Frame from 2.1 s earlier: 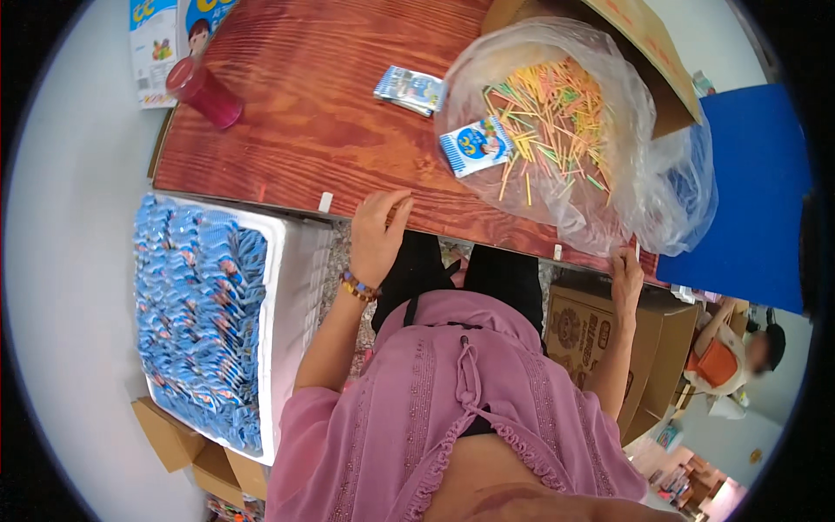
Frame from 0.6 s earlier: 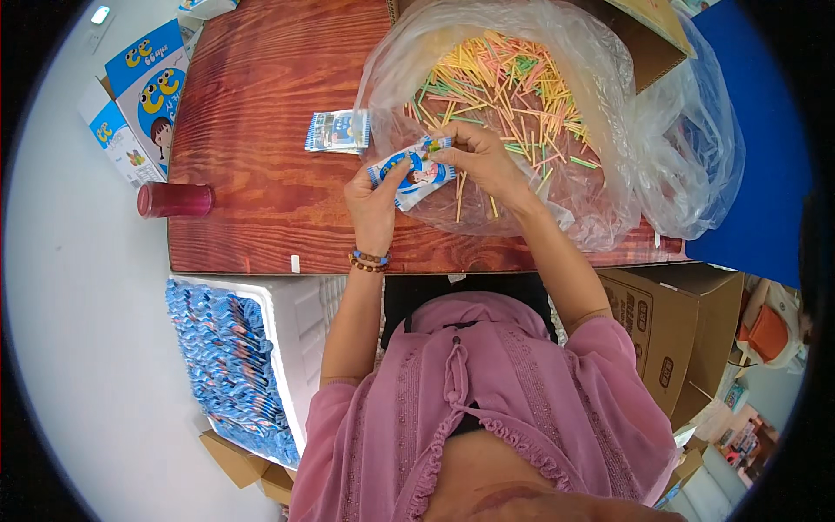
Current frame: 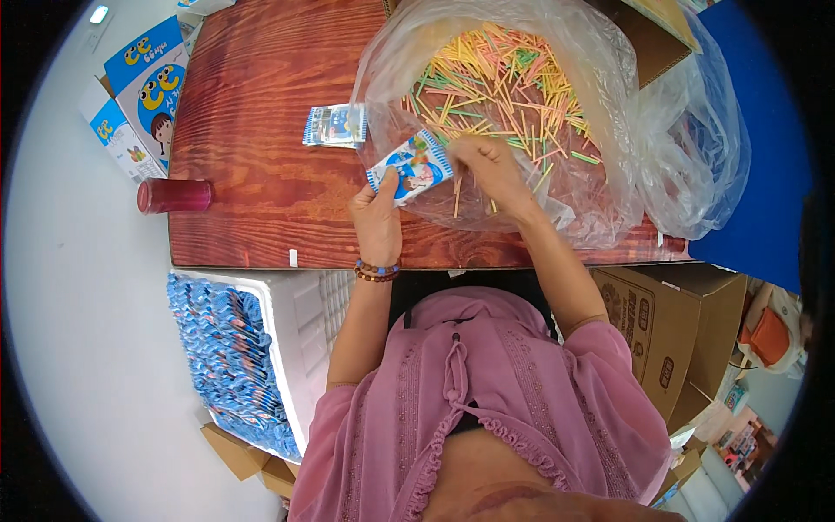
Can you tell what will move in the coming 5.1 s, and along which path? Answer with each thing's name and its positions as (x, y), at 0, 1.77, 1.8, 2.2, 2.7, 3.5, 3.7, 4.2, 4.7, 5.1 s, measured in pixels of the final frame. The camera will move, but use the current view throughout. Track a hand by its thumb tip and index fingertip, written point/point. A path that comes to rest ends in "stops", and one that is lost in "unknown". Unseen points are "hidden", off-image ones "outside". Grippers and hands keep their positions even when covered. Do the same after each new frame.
blue and white candy packet: (410, 167) (387, 202) (387, 202) (385, 202) (389, 205) (399, 202) (406, 201) (410, 200) (429, 178) (436, 167)
bunch of colorful candy sticks: hidden hidden hidden hidden hidden (513, 86) (509, 110) (519, 128) (527, 120) (516, 126)
left hand: (393, 174)/(400, 168) (370, 199)/(379, 195) (370, 199)/(379, 195) (367, 201)/(376, 196) (368, 203)/(379, 197) (379, 201)/(391, 195) (385, 200)/(396, 193) (388, 199)/(398, 193) (404, 179)/(417, 175) (415, 166)/(429, 160)
right hand: (447, 161)/(443, 163) (452, 105)/(447, 91) (455, 96)/(451, 81) (462, 108)/(458, 97) (461, 123)/(465, 102) (500, 95)/(493, 88) (497, 113)/(492, 100) (506, 129)/(506, 124) (532, 108)/(516, 107) (530, 117)/(510, 108)

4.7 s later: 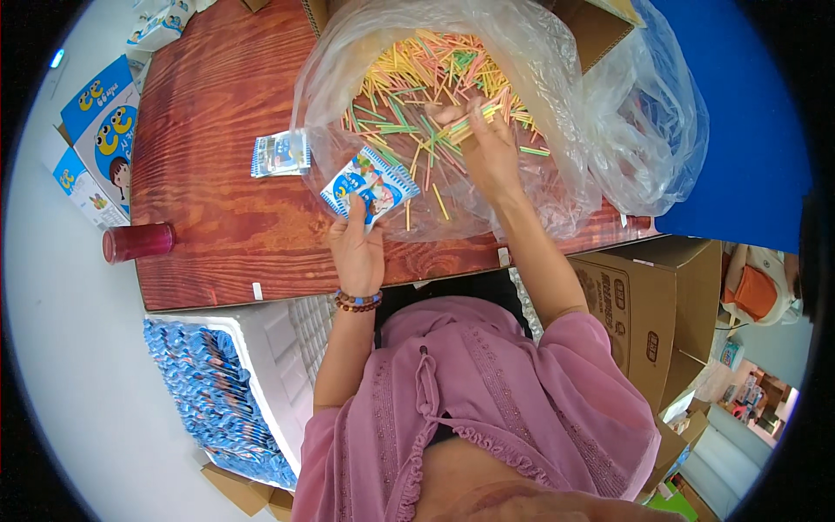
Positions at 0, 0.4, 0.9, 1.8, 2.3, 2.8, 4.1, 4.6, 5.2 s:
blue and white candy packet: (377, 194) (383, 183) (380, 187) (372, 184) (370, 184) (361, 172) (282, 180) stops
bunch of colorful candy sticks: (470, 123) (455, 132) (440, 146) (395, 147) hidden hidden hidden hidden hidden
left hand: (353, 199)/(365, 194) (362, 184)/(376, 176) (363, 184)/(376, 174) (356, 182)/(370, 164) (357, 181)/(367, 163) (345, 180)/(363, 160) (323, 199)/(305, 186) (349, 184)/(339, 181) (346, 185)/(343, 177)
right hand: (474, 110)/(458, 111) (468, 121)/(447, 115) (441, 143)/(425, 145) (416, 153)/(405, 143) (405, 156)/(389, 148) (416, 150)/(406, 133) (350, 142)/(357, 133) (377, 155)/(376, 139) (378, 165)/(375, 162)

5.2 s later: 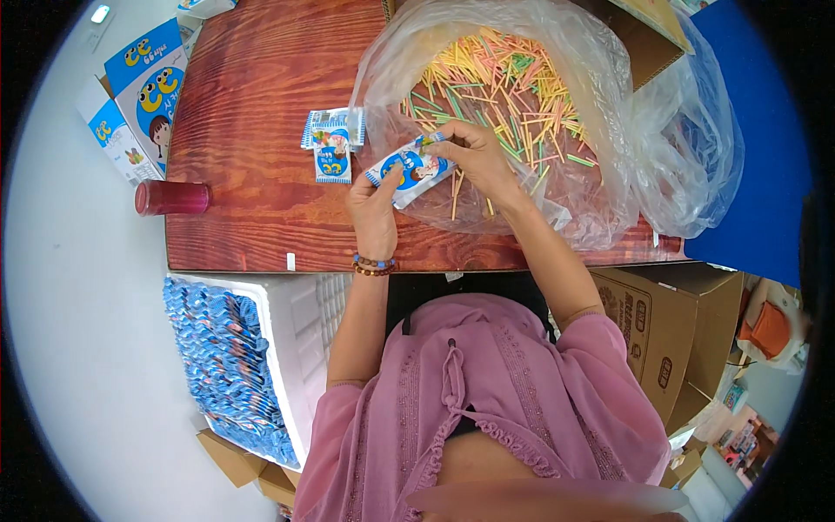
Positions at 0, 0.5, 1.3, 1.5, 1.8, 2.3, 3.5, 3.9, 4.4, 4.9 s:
blue and white candy packet: (407, 161) (409, 163) (412, 173) (417, 181) (407, 173) (400, 185) (404, 190) (408, 189) (436, 171) (430, 185)
bunch of mostly yellow candy sticks: hidden hidden hidden hidden hidden hidden (501, 95) (498, 108) (514, 128) (488, 149)
left hand: (397, 168)/(395, 161) (398, 177)/(396, 168) (383, 178)/(393, 173) (387, 176)/(397, 171) (378, 180)/(390, 175) (373, 189)/(389, 185) (379, 191)/(392, 186) (381, 190)/(394, 185) (409, 170)/(419, 166) (407, 172)/(418, 163)
right hand: (431, 152)/(428, 150) (433, 164)/(431, 164) (448, 176)/(444, 166) (430, 207)/(417, 187) (448, 158)/(435, 149) (459, 61)/(471, 53) (483, 106)/(478, 96) (482, 118)/(483, 108) (516, 121)/(505, 107) (474, 152)/(464, 143)

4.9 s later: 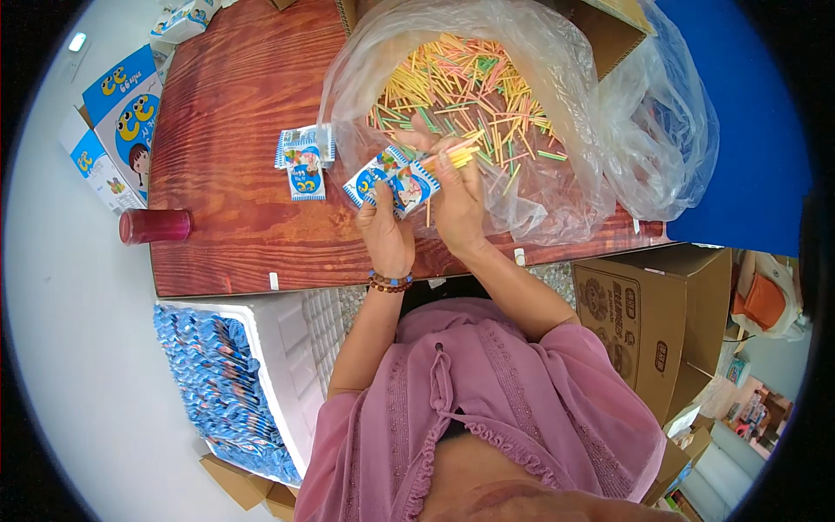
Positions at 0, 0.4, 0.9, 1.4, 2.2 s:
blue and white candy packet: (401, 193) (388, 185) (379, 191) (371, 193) (385, 188)
left hand: (379, 182)/(389, 172) (372, 183)/(384, 170) (347, 198)/(363, 181) (341, 200)/(357, 187) (362, 184)/(374, 172)
right hand: (441, 157)/(430, 149) (420, 171)/(399, 146) (447, 129)/(444, 123) (427, 131)/(424, 126) (432, 133)/(426, 122)

